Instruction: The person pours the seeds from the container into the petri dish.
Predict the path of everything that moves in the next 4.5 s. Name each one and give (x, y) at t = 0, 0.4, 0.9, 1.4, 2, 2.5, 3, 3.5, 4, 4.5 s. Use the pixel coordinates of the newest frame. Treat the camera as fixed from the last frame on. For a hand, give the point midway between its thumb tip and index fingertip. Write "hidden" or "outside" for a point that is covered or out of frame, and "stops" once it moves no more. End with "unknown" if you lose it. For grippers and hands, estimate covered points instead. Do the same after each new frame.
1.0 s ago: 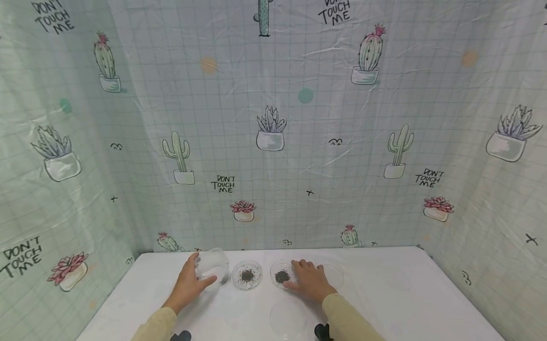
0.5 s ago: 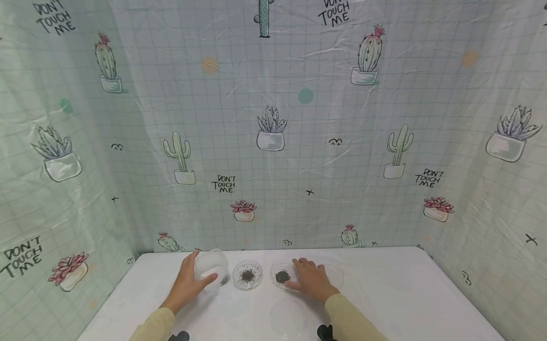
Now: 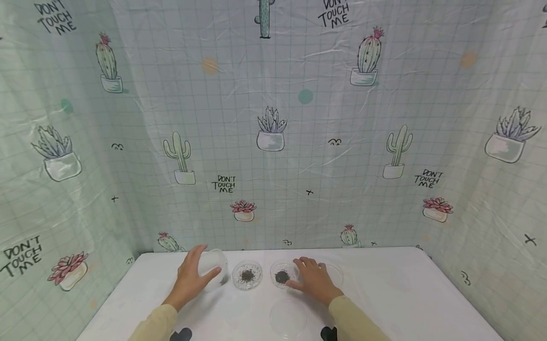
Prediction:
left hand: (210, 257) (215, 255) (221, 254) (228, 254) (238, 255) (245, 255) (249, 261) (255, 267) (257, 271) (258, 274)
right hand: (289, 274) (288, 274) (286, 275) (285, 275) (286, 277) (285, 278) (285, 282) (284, 287) (283, 291) (282, 299)

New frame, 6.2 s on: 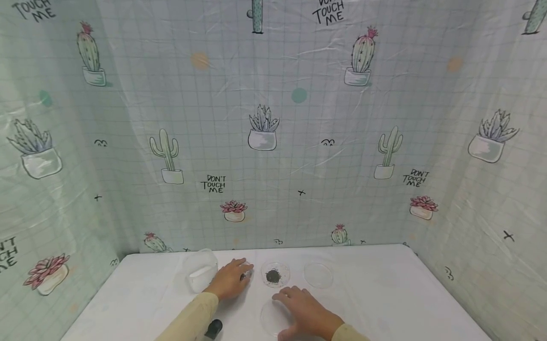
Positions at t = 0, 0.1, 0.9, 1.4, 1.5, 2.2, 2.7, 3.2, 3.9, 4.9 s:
clear petri dish lid: (279, 318) (279, 318) (279, 314) (279, 311) (279, 310) (277, 305) (277, 302) (277, 301) (276, 297) (277, 291)
right hand: (272, 320) (272, 320) (273, 315) (272, 313) (271, 312) (270, 305) (272, 302) (272, 301) (272, 298) (272, 293)

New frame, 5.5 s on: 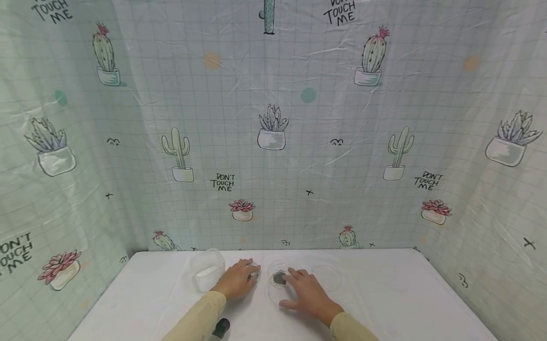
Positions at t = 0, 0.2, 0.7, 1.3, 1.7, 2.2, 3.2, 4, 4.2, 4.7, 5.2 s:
clear petri dish lid: (285, 290) (284, 289) (284, 283) (283, 280) (283, 278) stops
right hand: (279, 292) (279, 291) (280, 288) (279, 285) (279, 284) (278, 281) (279, 279) (285, 277) (289, 277) (298, 277) (305, 275)

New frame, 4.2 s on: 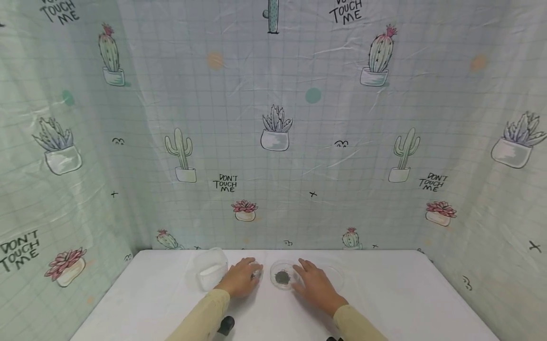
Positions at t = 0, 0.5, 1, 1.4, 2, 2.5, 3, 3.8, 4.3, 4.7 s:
left hand: (258, 275) (259, 274) (259, 272) (257, 270) (247, 267) (237, 264) (231, 264) (213, 264) stops
right hand: (291, 277) (300, 277) (307, 276) (312, 275) (320, 275) (325, 276) (331, 277) stops

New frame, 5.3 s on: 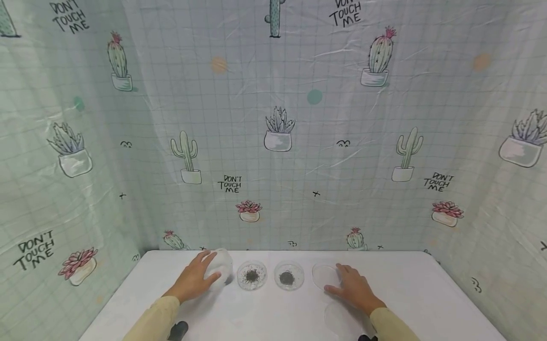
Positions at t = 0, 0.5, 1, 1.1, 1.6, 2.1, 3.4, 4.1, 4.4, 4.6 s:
clear plastic seed container: (217, 268) (217, 266) (217, 267) (218, 266) (217, 260) (221, 256) (245, 251) (256, 249) (260, 249) (261, 249)
left hand: (215, 265) (213, 263) (212, 265) (212, 265) (212, 258) (214, 253) (239, 247) (250, 246) (253, 247) (255, 247)

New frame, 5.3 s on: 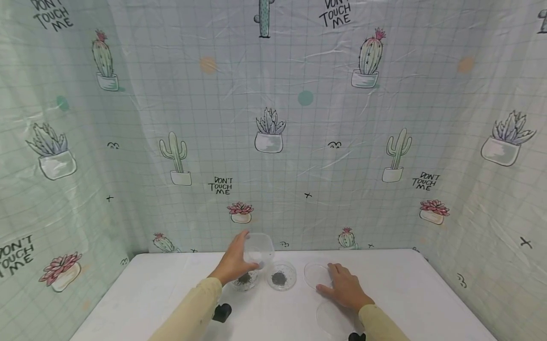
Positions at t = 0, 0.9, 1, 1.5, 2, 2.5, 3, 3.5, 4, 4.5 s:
clear plastic seed container: (258, 251) (268, 250) (268, 250) (273, 251) (277, 252) (279, 253) (281, 253) (285, 252) stops
left hand: (252, 249) (263, 248) (264, 248) (268, 249) (271, 250) (273, 250) (276, 249) (280, 250) (284, 250) (286, 250)

